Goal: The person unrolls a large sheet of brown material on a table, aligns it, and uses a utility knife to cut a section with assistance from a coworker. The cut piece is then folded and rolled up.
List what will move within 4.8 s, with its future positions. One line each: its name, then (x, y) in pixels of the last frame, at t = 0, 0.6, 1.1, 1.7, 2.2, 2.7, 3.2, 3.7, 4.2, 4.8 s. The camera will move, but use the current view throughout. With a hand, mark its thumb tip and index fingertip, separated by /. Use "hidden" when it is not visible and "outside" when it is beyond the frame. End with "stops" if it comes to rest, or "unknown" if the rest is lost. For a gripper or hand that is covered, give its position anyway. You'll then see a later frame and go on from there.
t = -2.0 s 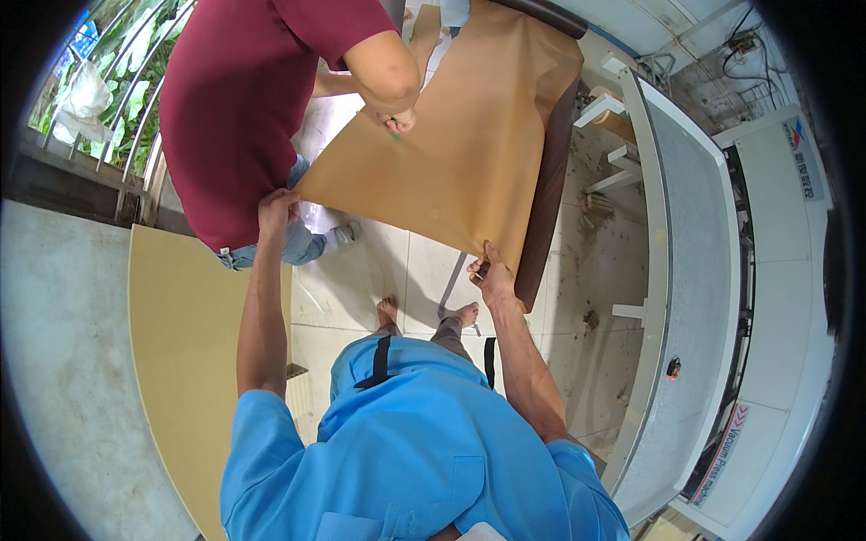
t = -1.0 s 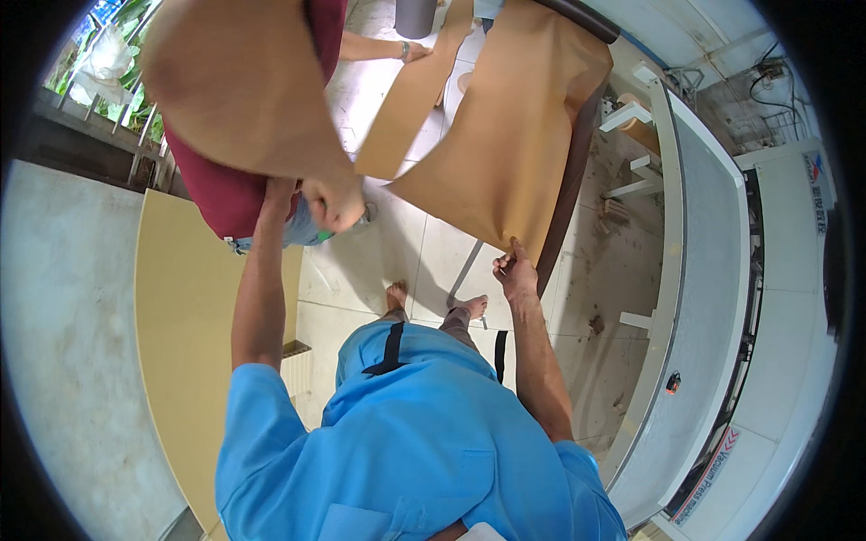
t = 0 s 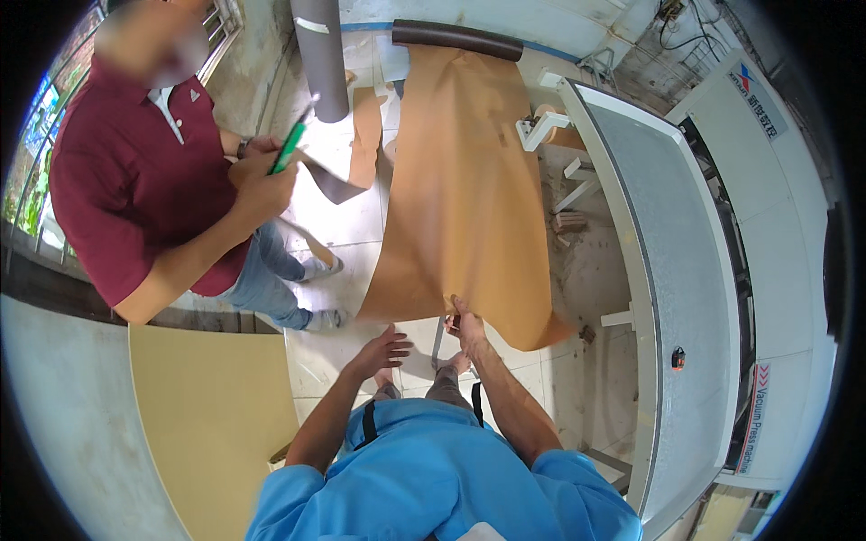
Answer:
large tan sheet: (460, 196) (466, 204) (466, 208) (479, 205) (499, 164) (480, 147) (479, 147) (470, 152) (462, 173) (462, 173)
left hand: (388, 327)/(405, 338) (408, 319)/(416, 323) (419, 325)/(417, 330) (434, 320)/(435, 328) (496, 270)/(498, 277) (518, 262)/(520, 269) (419, 234)/(422, 241) (341, 119)/(340, 128) (300, 159)/(298, 165) (364, 34)/(364, 40)
right hand: (457, 297)/(453, 312) (462, 337)/(456, 350) (509, 342)/(505, 354) (518, 349)/(514, 360) (520, 303)/(492, 324) (535, 297)/(527, 300) (536, 334)/(535, 337) (502, 348)/(496, 350) (459, 143)/(458, 145) (414, 125)/(413, 129)

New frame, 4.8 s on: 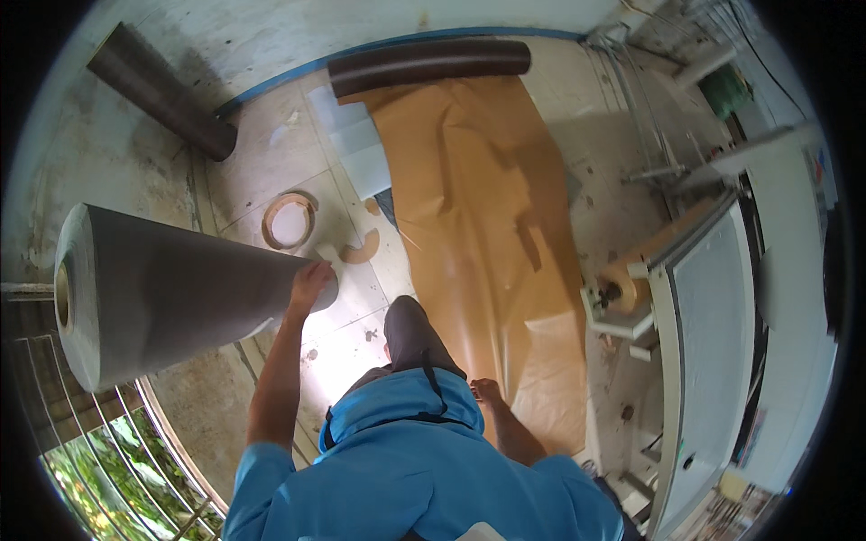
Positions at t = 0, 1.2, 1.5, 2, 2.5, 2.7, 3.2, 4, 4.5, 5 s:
left hand: (324, 264)/(330, 267) (227, 94)/(231, 102) (279, 34)/(279, 43) (325, 22)/(323, 30) (325, 51)/(313, 63) (324, 61)/(318, 76) (332, 67)/(334, 76) (321, 65)/(319, 75) (332, 65)/(334, 76) (332, 57)/(335, 66)
right hand: (471, 379)/(471, 383) (358, 143)/(356, 151) (351, 123)/(345, 131) (366, 56)/(361, 62) (337, 102)/(331, 107) (352, 112)/(349, 124) (354, 91)/(352, 99) (333, 84)/(330, 94) (332, 97)/(336, 95) (330, 85)/(333, 84)

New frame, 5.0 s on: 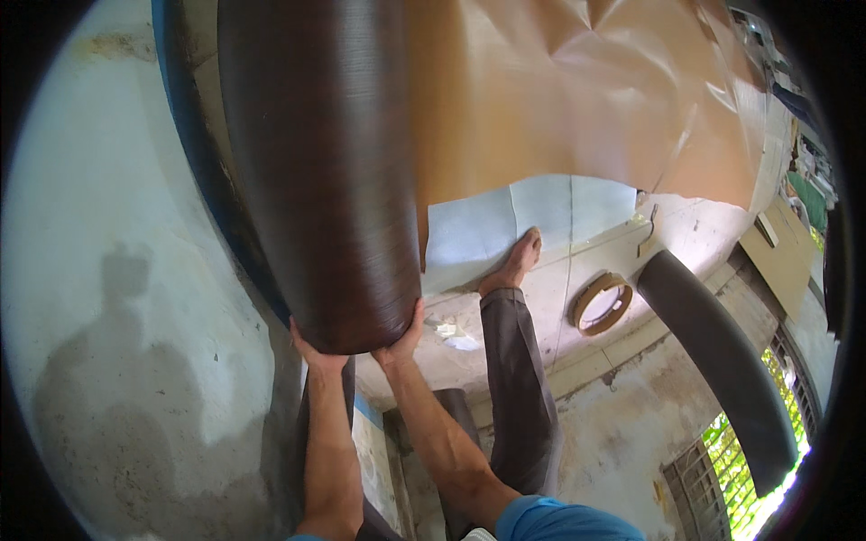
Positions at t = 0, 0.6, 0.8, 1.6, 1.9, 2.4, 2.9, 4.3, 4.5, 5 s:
dark brown wood-grain roll: (322, 142) (341, 119) (362, 115) (439, 94) (460, 93) (472, 88) outside outside outside outside
left hand: (296, 311)/(319, 289) (324, 332)/(338, 299) (351, 338)/(361, 304) (462, 321)/(472, 308) (450, 355)/(449, 350) (423, 282)/(403, 269) (374, 80)/(332, 98) outside outside outside
right hand: (424, 300)/(393, 281) (441, 271)/(410, 264) (455, 266)/(421, 265) (447, 245)/(513, 205) (499, 236)/(538, 200) (517, 263)/(544, 235) (524, 102)/(558, 104) (513, 45)/(557, 58) outside/(563, 13) unknown

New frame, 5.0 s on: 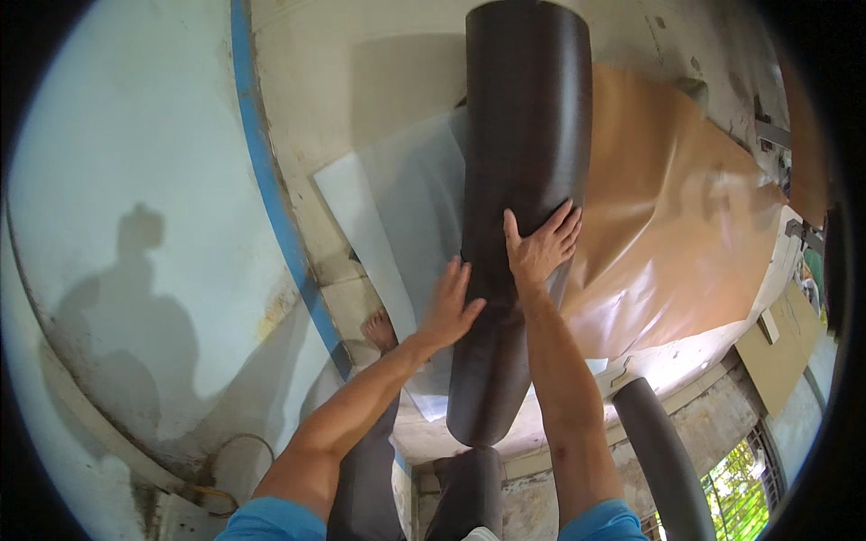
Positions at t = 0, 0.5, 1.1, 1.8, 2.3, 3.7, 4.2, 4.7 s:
large tan sheet: (670, 216) (670, 216) (670, 216) (670, 216) (670, 216) (670, 216) (670, 216) (577, 153)
dark brown wood-grain roll: (521, 210) (555, 130) (571, 205) (507, 190) (528, 192) (551, 157) (503, 156) (471, 156)
left hand: (481, 296)/(463, 261) (554, 37)/(536, 2) (557, 36)/(532, 26) (588, 6)/outside (599, 9)/(580, 19) outside outside/(471, 4) (545, 40)/(535, 37)
right hand: (509, 214)/(572, 204) (505, 221)/(564, 210) (546, 112)/(572, 149) (466, 130)/(446, 128) (480, 256)/(465, 246) (557, 157)/(553, 196) (510, 153)/(498, 201) (457, 138)/(465, 183)

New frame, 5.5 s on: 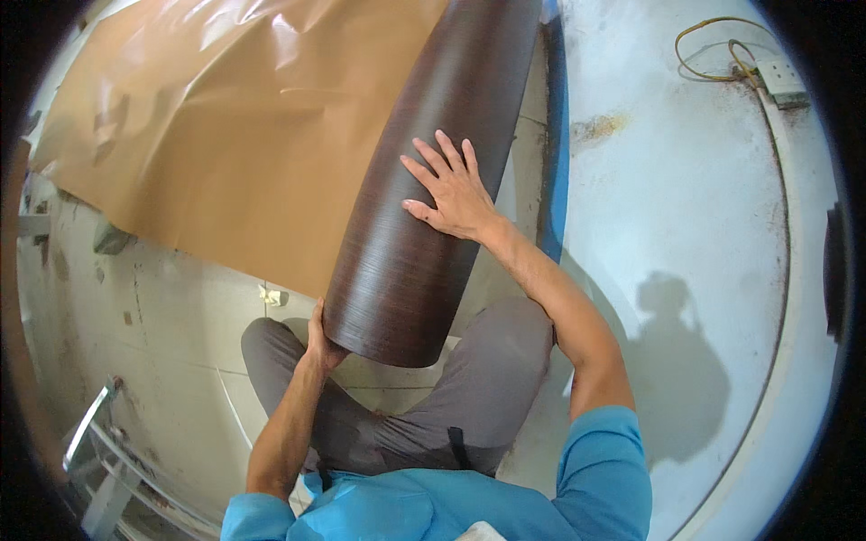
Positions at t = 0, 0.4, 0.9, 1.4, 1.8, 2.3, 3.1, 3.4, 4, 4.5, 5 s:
dark brown wood-grain roll: (440, 176) (461, 176) (479, 157) (491, 138) (499, 130) (500, 131) (499, 129) (498, 128) (497, 133) (495, 131) (502, 128)
left hand: (319, 301)/(353, 301) (353, 334)/(370, 343) (379, 271)/(392, 271) (427, 99)/(421, 73) (433, 118)/(432, 94) (440, 141)/(437, 114) (411, 138)/(406, 114) (372, 125)/(367, 99) (382, 145)/(372, 119) (315, 136)/(303, 113) (299, 122)/(287, 100)
right hand: (410, 207)/(409, 163) (483, 198)/(495, 159) (503, 96)/(543, 78) (522, 108)/(553, 87) (532, 116)/(559, 92) (537, 115)/(561, 93) (542, 112)/(564, 97) stops

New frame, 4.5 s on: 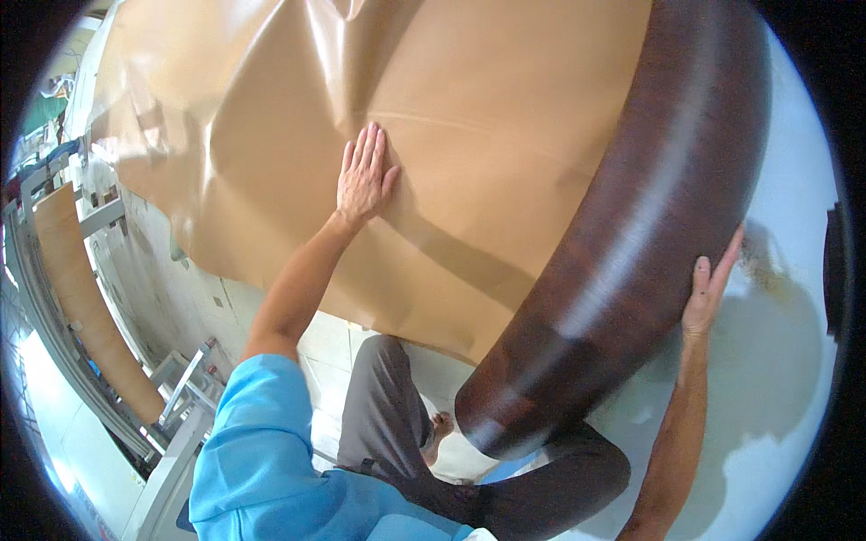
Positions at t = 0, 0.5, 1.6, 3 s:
large tan sheet: (352, 162) (352, 162) (352, 162) (388, 213)
dark brown wood-grain roll: (636, 237) (645, 242) (638, 269) (674, 245)
left hand: (400, 163)/(382, 128) (378, 141)/(357, 110) (611, 217)/(592, 193) (601, 211)/(616, 178)
right hand: (705, 256)/(739, 227) (698, 259)/(738, 230) (662, 318)/(699, 316) (689, 341)/(706, 322)

